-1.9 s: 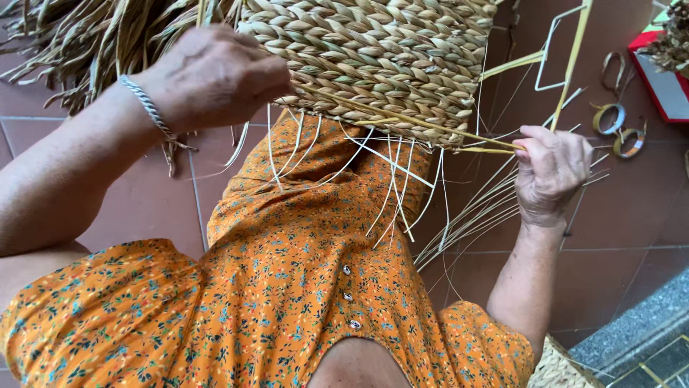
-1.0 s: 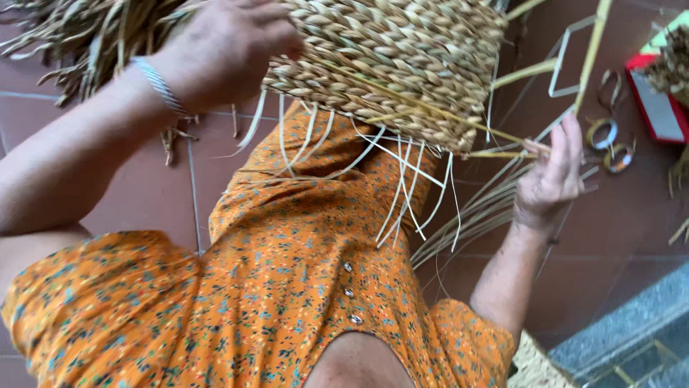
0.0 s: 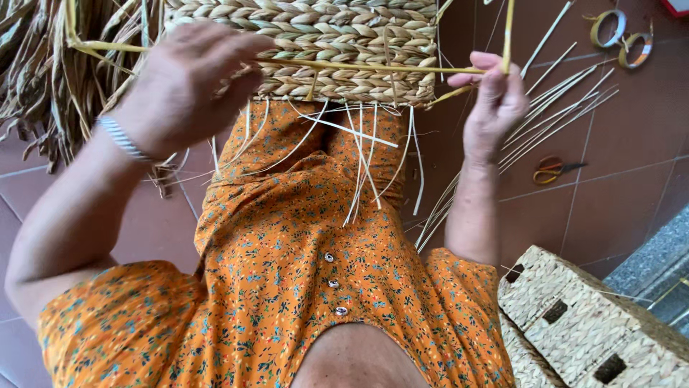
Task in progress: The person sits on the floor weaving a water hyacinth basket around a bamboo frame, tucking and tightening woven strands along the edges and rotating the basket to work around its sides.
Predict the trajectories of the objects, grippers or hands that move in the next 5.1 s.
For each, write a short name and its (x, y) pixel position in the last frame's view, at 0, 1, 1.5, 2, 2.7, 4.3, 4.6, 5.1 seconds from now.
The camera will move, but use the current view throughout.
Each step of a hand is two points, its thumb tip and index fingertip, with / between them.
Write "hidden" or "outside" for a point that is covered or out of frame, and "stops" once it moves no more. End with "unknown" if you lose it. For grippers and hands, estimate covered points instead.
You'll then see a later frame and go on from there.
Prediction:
partly woven water hyacinth basket with frame: (312, 45) (334, 52) (299, 22) (308, 41) outside (358, 5) outside (317, 8)
left hand: (245, 76)/(251, 52) (321, 59)/(305, 55) (345, 72)/(341, 18) unknown
right hand: (496, 76)/(476, 69) (435, 106)/(455, 93) (316, 89)/(314, 79) (315, 88)/(322, 78) (417, 52)/(430, 45) (359, 78)/(371, 82) (364, 159)/(370, 146) (396, 152)/(390, 145)

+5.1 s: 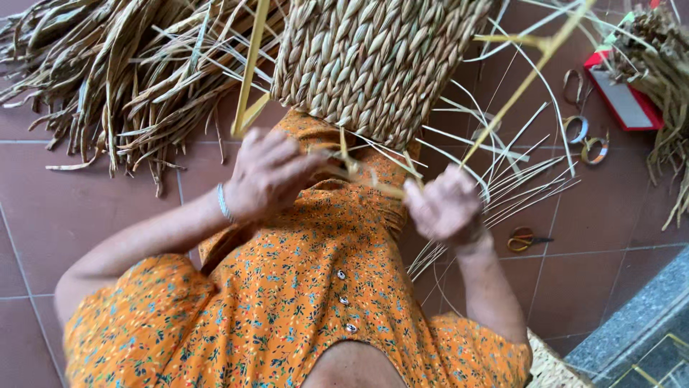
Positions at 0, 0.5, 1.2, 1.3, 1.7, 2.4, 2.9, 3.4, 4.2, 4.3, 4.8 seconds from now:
partly woven water hyacinth basket with frame: (377, 59) (392, 74) (410, 82) (414, 79) (442, 82) (414, 95) (419, 96) (425, 103) (409, 110) (407, 109) (402, 110)
left hand: (313, 171)/(322, 156) (358, 109)/(360, 97) (404, 128)/(394, 127) (406, 130)/(400, 133) (428, 133)/(425, 129) (385, 127)/(371, 140) (399, 140)/(392, 132) (397, 140)/(391, 132) (393, 133)/(381, 125) (393, 133)/(380, 125) (367, 125)/(362, 123)
right hand: (413, 189)/(410, 181) (458, 149)/(485, 148) (455, 154)/(455, 141) (457, 152)/(459, 141) (489, 150)/(498, 133) (480, 157)/(478, 144) (416, 156)/(406, 147) (428, 150)/(412, 139) (389, 143)/(393, 144) (384, 144)/(389, 143) (383, 139)/(389, 139)

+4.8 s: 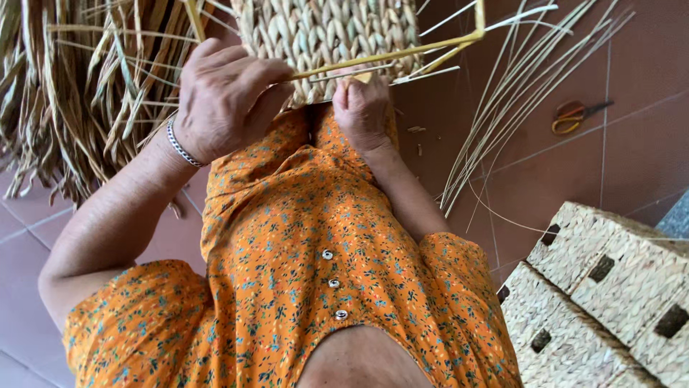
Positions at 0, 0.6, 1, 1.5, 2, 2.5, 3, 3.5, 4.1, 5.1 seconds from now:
partly woven water hyacinth basket with frame: (328, 38) (324, 33) (324, 38) (342, 11) outside outside outside outside outside outside
left hand: (281, 82)/(274, 83) (265, 65)/(243, 83) (275, 68)/(277, 62) (215, 82)/(202, 67) (273, 63)/(260, 47) (285, 82)/(283, 78) (280, 94)/(276, 64) (295, 93)/(296, 80) (356, 83)/(368, 57) (225, 60)/(203, 18)
right hand: (337, 77)/(342, 74) (447, 27)/(449, 9) (421, 55)/(427, 38) (433, 53)/(432, 49) (445, 37)/(446, 35) (444, 31)/(445, 27) (442, 41)/(469, 19) (247, 98)/(249, 10) (329, 10)/(336, 2) (430, 1)/outside

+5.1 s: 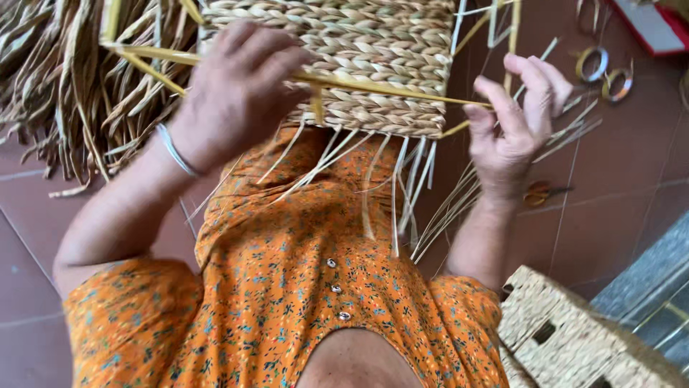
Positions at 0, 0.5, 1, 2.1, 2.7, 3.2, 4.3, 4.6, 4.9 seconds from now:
partly woven water hyacinth basket with frame: (334, 56) (335, 59) (331, 65) (331, 57) (317, 63) (311, 51) (316, 68) (315, 68) (313, 59)
left hand: (295, 96)/(295, 65) (315, 98)/(316, 77) (335, 102)/(338, 94) (343, 108)/(336, 109) (325, 136)/(328, 120) (336, 101)/(327, 83) (333, 116)/(339, 110) (335, 114)/(334, 107) (346, 107)/(359, 91)
right hand: (460, 100)/(479, 80) (481, 94)/(471, 87) (409, 105)/(409, 84) (412, 123)/(420, 121) (370, 92)/(376, 84) (358, 74)/(362, 73) (369, 86)/(371, 81) (367, 85)/(373, 80) (373, 81)/(376, 75)

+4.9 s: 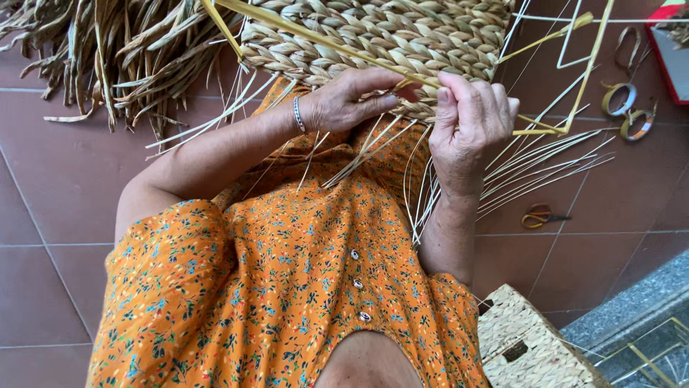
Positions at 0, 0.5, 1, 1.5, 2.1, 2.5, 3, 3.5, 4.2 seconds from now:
partly woven water hyacinth basket with frame: (377, 43) (382, 32) (387, 10) (407, 24) (412, 32) (419, 35) (425, 27) (429, 12) outside
left hand: (396, 103)/(413, 89) (398, 96)/(391, 84) (416, 69)/(404, 58) (369, 39)/(361, 35) (387, 13)/(393, 1) (362, 64)/(357, 59) (363, 96)/(374, 66) (354, 33)/(371, 42) (380, 44)/(372, 25)
right hand: (439, 83)/(444, 76) (442, 81)/(447, 76) (448, 73)/(453, 71) (483, 65)/(484, 70) (436, 85)/(441, 80) (452, 81)/(466, 85) (389, 72)/(395, 66) (412, 50)/(417, 46) (395, 25)/(396, 11)

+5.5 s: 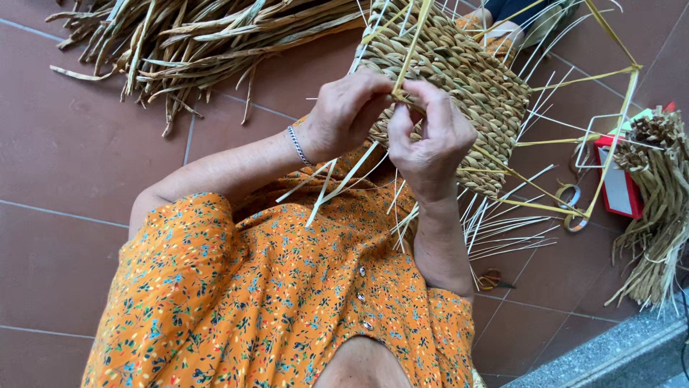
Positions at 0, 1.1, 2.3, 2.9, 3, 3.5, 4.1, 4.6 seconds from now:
partly woven water hyacinth basket with frame: (452, 86) (440, 92) (428, 71) (404, 95) (402, 91) (407, 92) (408, 99) (418, 92)
left hand: (386, 100)/(387, 90) (352, 120)/(361, 108) (435, 193)/(455, 167) (404, 150)/(388, 134) (404, 154)/(389, 141) (408, 155)/(408, 154) (399, 156)/(403, 155) (407, 161)/(403, 152)
right hand: (408, 102)/(412, 86) (420, 98)/(422, 93) (484, 150)/(492, 156) (408, 205)/(421, 200) (416, 194)/(414, 181) (445, 185)/(438, 178) (423, 188)/(408, 179) (430, 170)/(440, 177)

